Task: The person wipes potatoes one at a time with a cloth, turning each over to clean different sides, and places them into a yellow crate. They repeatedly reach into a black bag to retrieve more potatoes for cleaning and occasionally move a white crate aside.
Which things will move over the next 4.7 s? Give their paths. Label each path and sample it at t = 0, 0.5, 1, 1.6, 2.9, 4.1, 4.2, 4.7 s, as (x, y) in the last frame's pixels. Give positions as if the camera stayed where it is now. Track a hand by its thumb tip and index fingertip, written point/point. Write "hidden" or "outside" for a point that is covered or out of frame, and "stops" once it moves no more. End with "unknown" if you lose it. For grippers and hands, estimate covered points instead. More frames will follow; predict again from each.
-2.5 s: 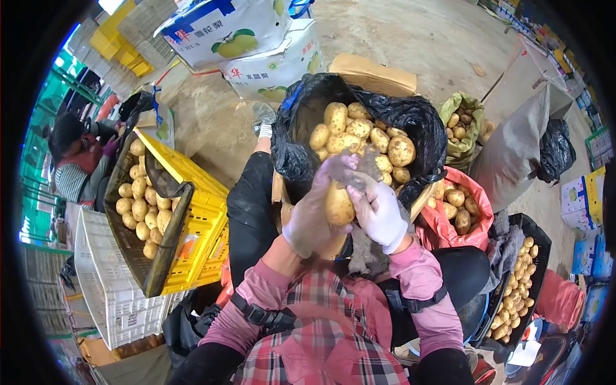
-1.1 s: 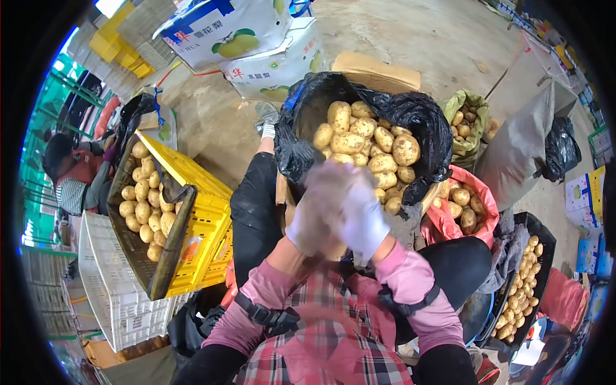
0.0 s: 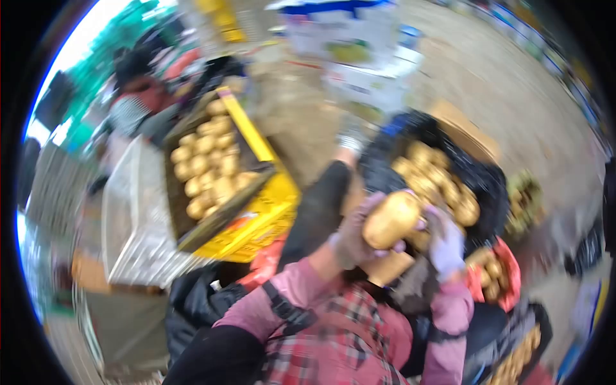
gray-brown wiping cloth: (419, 274) (410, 284) (419, 272) (432, 263) (440, 274) (441, 269) (439, 268) (471, 197)
oblong yellow potato: (391, 220) (213, 175) hidden hidden hidden hidden hidden hidden
round yellow potato: hidden hidden hidden hidden hidden (427, 185) (427, 179) (387, 113)
left hand: (378, 193)/(409, 197) (200, 166)/(209, 170) (238, 154)/(229, 149) (249, 142)/(247, 145) (485, 331)/(480, 314) (420, 189)/(421, 166) (427, 196)/(427, 164) (357, 87)/(393, 101)
right hand: (432, 222)/(428, 208) (427, 218)/(424, 212) (447, 212)/(443, 204) (448, 216)/(443, 201) (468, 239)/(463, 227) (461, 222)/(458, 222) (464, 215)/(457, 217) (561, 135)/(555, 113)

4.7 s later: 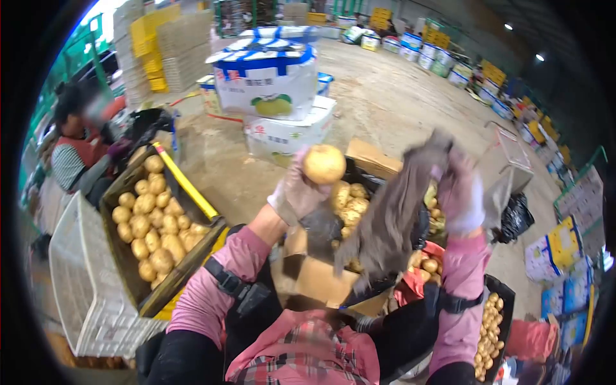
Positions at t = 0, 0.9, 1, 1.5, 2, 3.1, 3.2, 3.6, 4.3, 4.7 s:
gray-brown wiping cloth: (397, 212) (384, 162) (394, 159) (371, 165) (373, 165) (401, 184) (404, 183) (443, 191) (459, 199) (438, 200)
round yellow potato: (323, 165) (382, 182) (388, 185) hidden hidden hidden hidden hidden hidden hidden
left hand: (301, 146)/(327, 154) (390, 164)/(390, 157) (390, 166)/(391, 159) (382, 172)/(390, 156) (369, 159)/(381, 165) (170, 228)/(172, 237) (182, 213)/(176, 211) (361, 213)/(355, 203) (346, 238)/(341, 230) (372, 203)/(372, 203)
right hand: (456, 153)/(451, 140) (389, 173)/(390, 154) (403, 166)/(401, 154) (374, 172)/(379, 147) (383, 163)/(386, 153) (419, 168)/(417, 166) (423, 170)/(421, 170) (459, 184)/(459, 185) (465, 201)/(469, 192) (447, 197)/(447, 188)

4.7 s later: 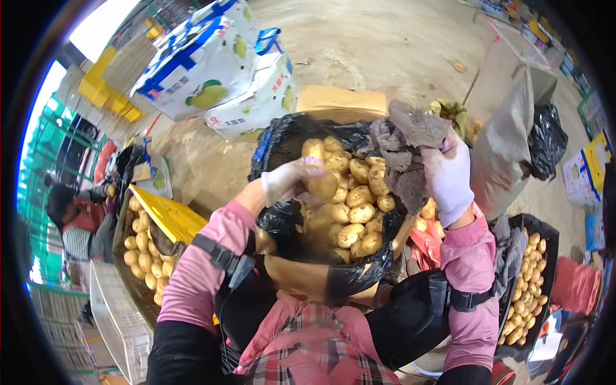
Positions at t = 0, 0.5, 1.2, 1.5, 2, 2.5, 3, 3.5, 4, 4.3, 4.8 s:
gray-brown wiping cloth: (404, 149) (278, 167) (274, 165) (333, 135) (313, 174) (321, 131) (303, 144) (302, 175) (313, 185) (316, 179) (355, 161)
oval yellow potato: (321, 183) (262, 151) (275, 158) (281, 162) (274, 165) (258, 161) (277, 172) (253, 172) (171, 226) (136, 270) hidden
left hand: (318, 173)/(324, 171) (272, 170)/(288, 147) (301, 196)/(284, 160) (280, 183)/(280, 146) (289, 179)/(285, 159) (234, 166)/(273, 149) (266, 185)/(285, 158) (240, 172)/(269, 160) (155, 231)/(177, 221) (139, 259)/(143, 258) (299, 181)/(288, 162)
right hand: (418, 140)/(415, 123) (293, 164)/(281, 146) (273, 147)/(276, 135) (324, 122)/(320, 116) (302, 143)/(299, 137) (302, 119)/(287, 112) (303, 121)/(295, 124) (259, 150)/(261, 128) (309, 133)/(308, 126) (328, 125)/(323, 116) (389, 111)/(389, 100)

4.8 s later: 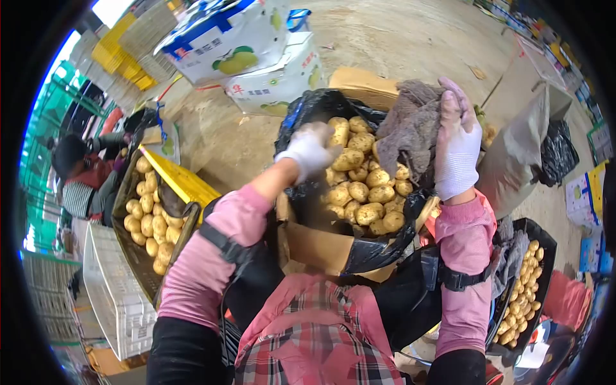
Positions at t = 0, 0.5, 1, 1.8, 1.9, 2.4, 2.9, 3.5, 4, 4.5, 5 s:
gray-brown wiping cloth: (409, 130) (453, 147) (435, 142) (361, 148) (359, 149) (354, 147) (365, 150) (465, 159) (449, 144) (421, 136) (413, 124)
large oblong potato: hidden hidden (385, 139) (326, 152) (317, 150) (111, 243) hidden hidden hidden hidden hidden
left hand: (336, 149)/(325, 129) (353, 164)/(347, 149) (390, 152)/(383, 139) (302, 132)/(334, 126) (290, 127)/(333, 127) (93, 254)/(106, 222) (101, 241)/(110, 227) (350, 187)/(338, 178) (349, 129)/(342, 118) (347, 143)/(346, 132) (346, 144)/(344, 134)
right hand: (447, 91)/(443, 84) (475, 130)/(472, 120) (462, 117)/(456, 108) (352, 99)/(334, 99) (358, 104)/(343, 102) (367, 98)/(347, 106) (374, 107)/(360, 104) (511, 129)/(492, 112) (482, 130)/(469, 123) (448, 121)/(438, 114) (435, 108)/(430, 102)

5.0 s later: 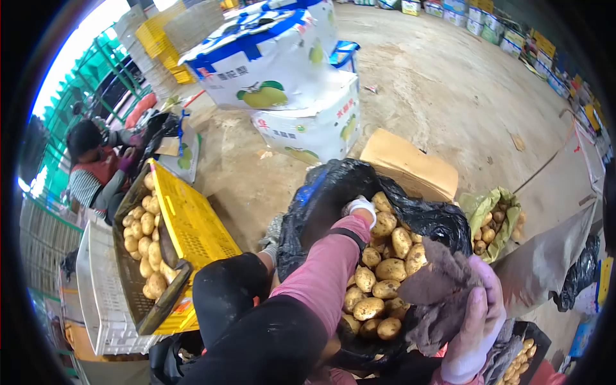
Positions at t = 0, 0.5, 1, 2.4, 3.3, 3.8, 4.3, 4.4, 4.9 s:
gray-brown wiping cloth: (441, 294) (399, 299) (402, 302) (510, 317) (440, 329) (467, 321) (483, 343) (483, 343) (459, 321)
long yellow potato: hidden (260, 186) (81, 286) hidden hidden hidden hidden hidden hidden
round speckled potato: (418, 260) hidden hidden (432, 253) hidden hidden hidden hidden hidden
left hand: (366, 223)/(366, 208) (246, 196)/(237, 162) (80, 286)/(80, 283) (429, 230)/(444, 241) (80, 281)/(84, 272) unknown
right hand: (476, 288)/(475, 261) (448, 271)/(432, 242) (435, 269)/(423, 255) (550, 308)/(546, 287) (484, 315)/(478, 281) (513, 300)/(510, 281) (520, 324)/(517, 306) (520, 323)/(517, 305) (501, 297)/(501, 273)

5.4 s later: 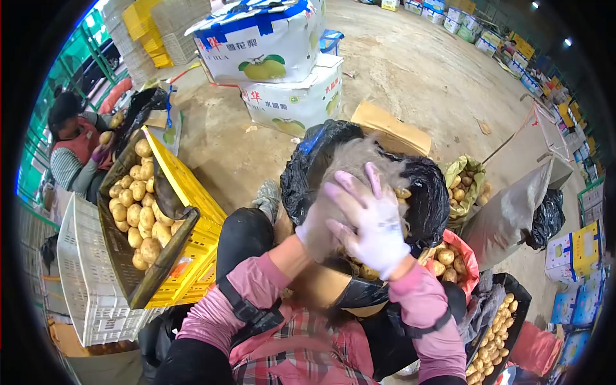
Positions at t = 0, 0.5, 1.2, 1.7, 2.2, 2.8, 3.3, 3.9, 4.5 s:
gray-brown wiping cloth: (364, 168) (353, 186) (342, 186) (349, 179) (344, 181) (364, 241) (347, 210) (361, 254) (354, 231)
yellow potato with dirt patch: (366, 224) (329, 192) (328, 198) (335, 209) (332, 209) (355, 209) (336, 206) (349, 209) (128, 263)
left hand: (346, 194)/(363, 183) (336, 201)/(335, 177) (331, 196)/(331, 172) (349, 219)/(347, 184) (343, 206)/(342, 186) (342, 191)/(354, 178) (351, 216)/(341, 174) (348, 224)/(346, 190) (130, 245)/(127, 245)
right hand: (349, 210)/(349, 174) (356, 173)/(354, 155) (347, 199)/(342, 172) (351, 198)/(347, 174) (348, 197)/(339, 181) (368, 184)/(366, 171) (347, 199)/(346, 175) (358, 186)/(358, 182) (377, 179)/(372, 169)

